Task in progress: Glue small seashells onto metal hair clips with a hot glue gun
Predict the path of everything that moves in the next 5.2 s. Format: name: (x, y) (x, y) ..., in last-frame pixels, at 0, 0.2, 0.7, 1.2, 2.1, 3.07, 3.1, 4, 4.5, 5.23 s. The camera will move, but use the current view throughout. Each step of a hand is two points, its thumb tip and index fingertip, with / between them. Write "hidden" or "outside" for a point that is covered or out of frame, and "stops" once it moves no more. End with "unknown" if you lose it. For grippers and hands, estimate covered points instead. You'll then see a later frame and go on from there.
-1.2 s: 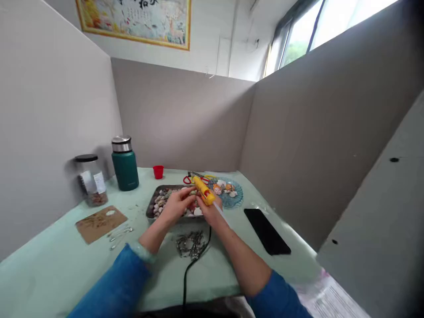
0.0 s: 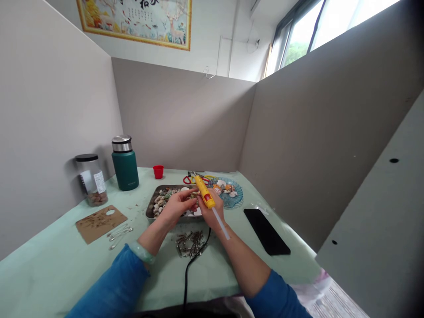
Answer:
left hand: (200, 199)/(199, 190) (198, 195)/(198, 188) (196, 196)/(199, 187) (197, 198)/(201, 188) (194, 200)/(201, 194) (193, 194)/(190, 190) (193, 194)/(190, 190) (193, 192)/(195, 191) (198, 195)/(196, 194) (197, 196)/(196, 193)

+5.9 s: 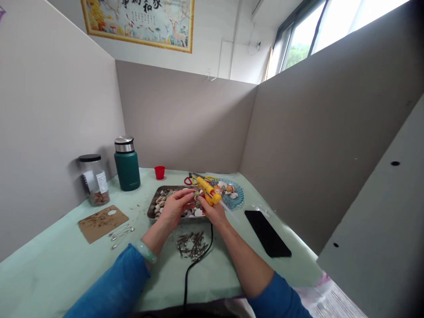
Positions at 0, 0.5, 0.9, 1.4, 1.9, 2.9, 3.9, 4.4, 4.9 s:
yellow hot glue gun: (209, 191) (209, 190) (212, 187) (203, 190) (205, 191) (200, 196) stops
metal hair clip with small seashells: (197, 195) (197, 193) (182, 187) stops
left hand: (194, 194)/(194, 190) (194, 194)/(194, 190) (180, 186)/(179, 182) (178, 187)/(177, 184) stops
right hand: (199, 197)/(200, 198) (200, 196)/(199, 198) (204, 191)/(201, 194) (196, 198)/(196, 198) (197, 198)/(197, 200) (193, 204)/(194, 207) stops

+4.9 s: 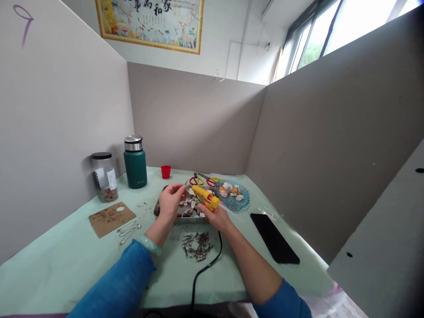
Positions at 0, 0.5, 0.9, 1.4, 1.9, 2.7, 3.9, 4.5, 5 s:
yellow hot glue gun: (206, 197) (205, 198) (205, 198) (205, 198) (204, 198) (204, 198) (219, 188) stops
metal hair clip with small seashells: (188, 187) (188, 188) (188, 188) (188, 188) (187, 188) (187, 188) (201, 194) (201, 194) (203, 197)
left hand: (187, 185)/(184, 186) (187, 186)/(184, 186) (187, 186)/(184, 187) (187, 186)/(183, 187) (187, 186)/(184, 187) (187, 186)/(184, 187) (202, 197)/(199, 197) (202, 196)/(199, 192) (203, 197)/(203, 193)
right hand: (199, 205)/(199, 208) (199, 205)/(198, 209) (199, 206)/(199, 209) (198, 206)/(199, 209) (198, 206)/(199, 211) (198, 206)/(200, 211) (210, 192)/(209, 193) stops

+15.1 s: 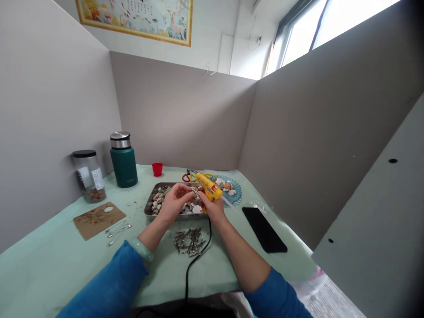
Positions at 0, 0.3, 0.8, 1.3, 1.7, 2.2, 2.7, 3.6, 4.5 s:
left hand: (195, 193)/(190, 191) (196, 195)/(195, 192) (194, 198)/(199, 195) (193, 198)/(196, 195) (193, 198)/(196, 194) (193, 197)/(195, 194) (194, 195)/(194, 192) stops

